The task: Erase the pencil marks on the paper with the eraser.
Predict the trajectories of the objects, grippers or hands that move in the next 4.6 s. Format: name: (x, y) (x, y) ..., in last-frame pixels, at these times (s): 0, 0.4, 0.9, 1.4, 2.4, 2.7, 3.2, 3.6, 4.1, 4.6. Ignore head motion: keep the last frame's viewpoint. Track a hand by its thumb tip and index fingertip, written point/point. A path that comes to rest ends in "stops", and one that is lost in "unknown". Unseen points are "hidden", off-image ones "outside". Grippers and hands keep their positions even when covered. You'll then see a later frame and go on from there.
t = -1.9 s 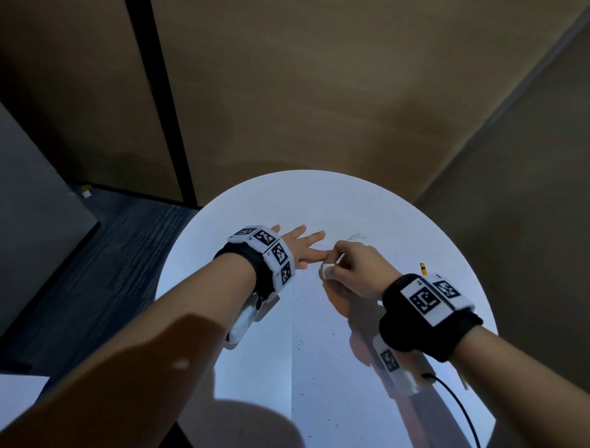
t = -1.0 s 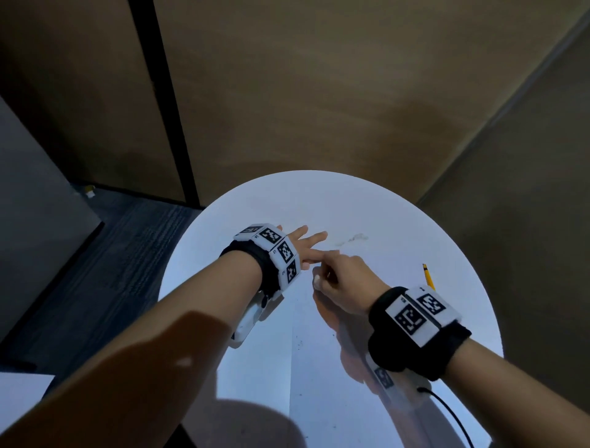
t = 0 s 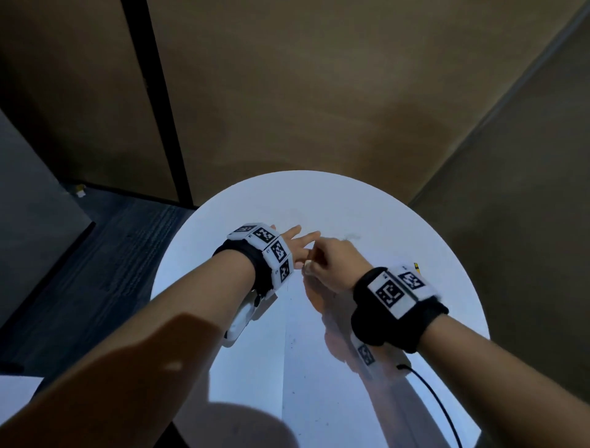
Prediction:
small white eraser: (307, 268) (300, 276) (319, 292) (321, 267) (323, 291) (334, 264) (350, 265) (328, 275) (323, 270) (322, 287)
left hand: (296, 268)/(315, 255) (297, 269)/(319, 255) (327, 275)/(326, 253) (304, 267)/(324, 250) (326, 274)/(330, 251) (303, 264)/(328, 249) (334, 257)/(343, 233) (330, 261)/(341, 234) stops
right hand: (307, 260)/(311, 261) (301, 265)/(301, 267) (317, 282)/(324, 286) (318, 264)/(328, 266) (323, 283)/(328, 284) (328, 260)/(338, 262) (346, 265)/(349, 266) (329, 266)/(328, 274) (332, 262)/(323, 267) (328, 281)/(314, 282)

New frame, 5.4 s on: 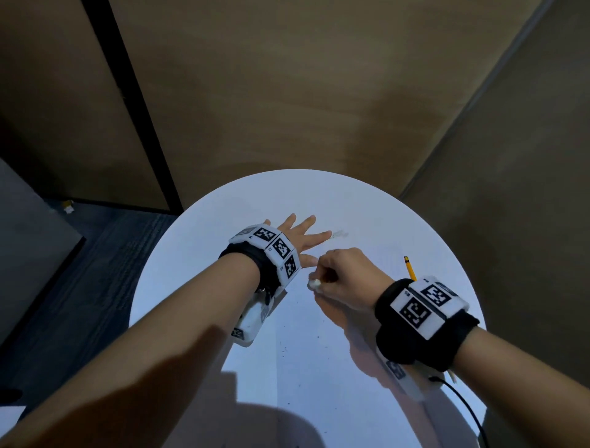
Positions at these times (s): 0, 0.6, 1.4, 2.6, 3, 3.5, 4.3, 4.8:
small white eraser: (314, 285) (313, 280) (325, 297) (353, 269) (344, 273) (331, 276) (328, 274) (327, 286)
left hand: (317, 261)/(326, 232) (317, 261)/(327, 232) (318, 262)/(326, 232) (323, 261)/(327, 230) (312, 268)/(330, 251) (315, 309)/(334, 253) stops
right hand: (310, 279)/(315, 284) (312, 276)/(319, 282) (320, 287)/(335, 291) (351, 265)/(354, 271) (342, 265)/(346, 271) (331, 264)/(339, 270) (327, 266)/(337, 270) (325, 279)/(337, 284)

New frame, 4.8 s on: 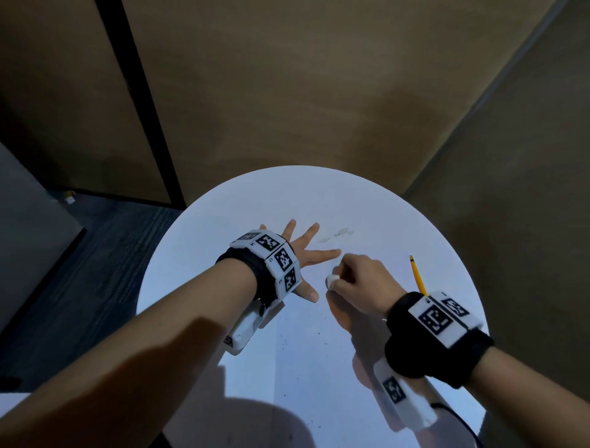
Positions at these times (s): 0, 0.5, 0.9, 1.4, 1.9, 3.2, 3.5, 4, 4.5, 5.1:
small white eraser: (332, 282) (333, 258) (334, 250) (327, 268) (335, 251) (335, 263) (337, 257) (350, 237) (339, 247) (320, 251)
left hand: (318, 302)/(337, 248) (316, 299)/(332, 241) (316, 299)/(332, 241) (315, 299)/(331, 240) (318, 298)/(332, 239) (317, 298)/(327, 238) (318, 298)/(327, 237) (317, 298)/(326, 237) (303, 283)/(315, 244) (296, 289)/(313, 239)
right hand: (330, 275)/(342, 280) (329, 252)/(339, 256) (332, 244)/(341, 249) (329, 256)/(335, 260) (334, 242)/(343, 247) (335, 254)/(346, 258) (336, 248)/(345, 254) (348, 236)/(356, 241) (338, 241)/(346, 242) (318, 246)/(326, 248)

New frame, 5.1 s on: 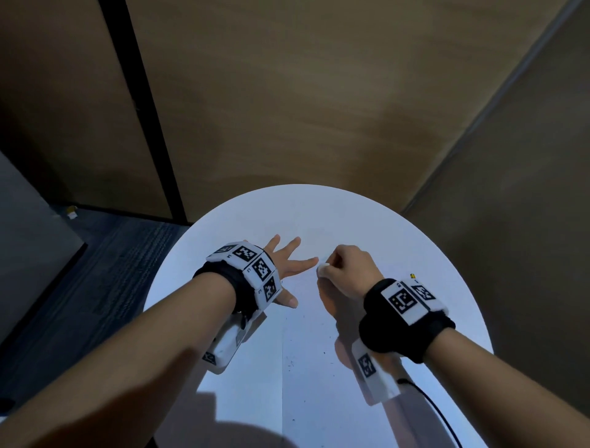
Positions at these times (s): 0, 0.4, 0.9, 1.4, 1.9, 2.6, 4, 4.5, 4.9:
small white eraser: (323, 270) (313, 276) (317, 271) (317, 285) (324, 272) (324, 271) (333, 273) (321, 272) (323, 274)
right hand: (320, 265)/(329, 267) (315, 268)/(321, 272) (316, 263)/(323, 267) (317, 276)/(324, 283) (323, 264)/(331, 268) (324, 262)/(331, 268) (329, 266)/(333, 268) (318, 264)/(321, 268) (325, 266)/(327, 271)

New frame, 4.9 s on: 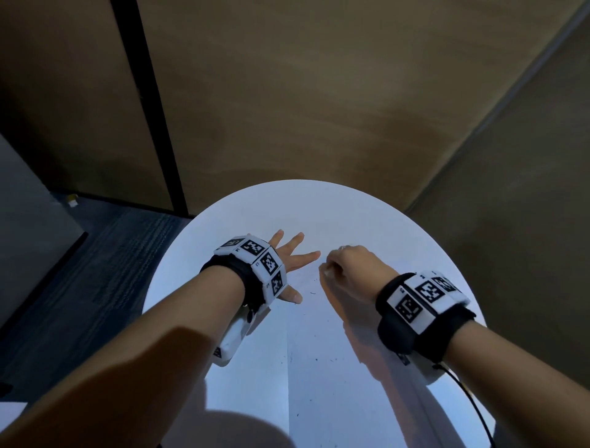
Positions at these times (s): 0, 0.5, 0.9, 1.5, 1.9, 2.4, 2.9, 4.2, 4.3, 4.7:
small white eraser: (325, 270) (305, 275) (307, 280) (302, 278) (309, 263) (306, 264) (306, 265) (302, 266) (305, 268) hidden
right hand: (328, 262)/(330, 268) (304, 269)/(308, 273) (306, 271)/(313, 277) (304, 269)/(308, 276) (309, 255)/(313, 260) (304, 258)/(309, 263) (305, 259)/(310, 262) (305, 257)/(308, 260) (306, 263)/(312, 262) (300, 262)/(307, 271)

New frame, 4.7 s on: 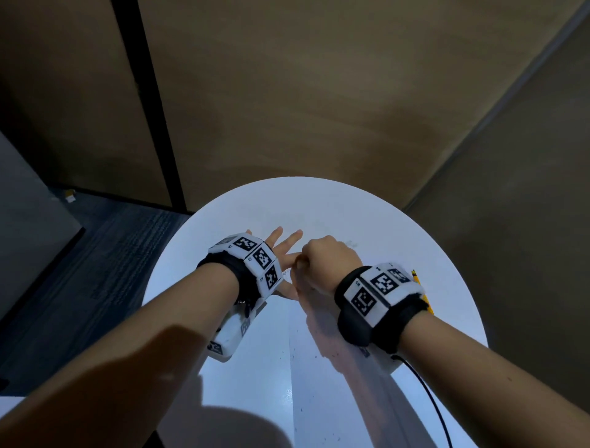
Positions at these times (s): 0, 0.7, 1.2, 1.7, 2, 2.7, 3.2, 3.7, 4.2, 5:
small white eraser: hidden hidden (316, 262) (317, 261) (317, 263) (332, 263) (315, 268) (315, 262) stops
left hand: (292, 294)/(306, 253) (292, 295)/(307, 253) (301, 299)/(316, 248) stops
right hand: (300, 259)/(306, 268) (295, 262)/(297, 266) (312, 257)/(317, 262) (318, 253)/(325, 260) (319, 256)/(324, 262) (332, 256)/(341, 265) (318, 259)/(329, 276) (317, 256)/(325, 267) (317, 252)/(323, 263) (316, 254)/(321, 265)

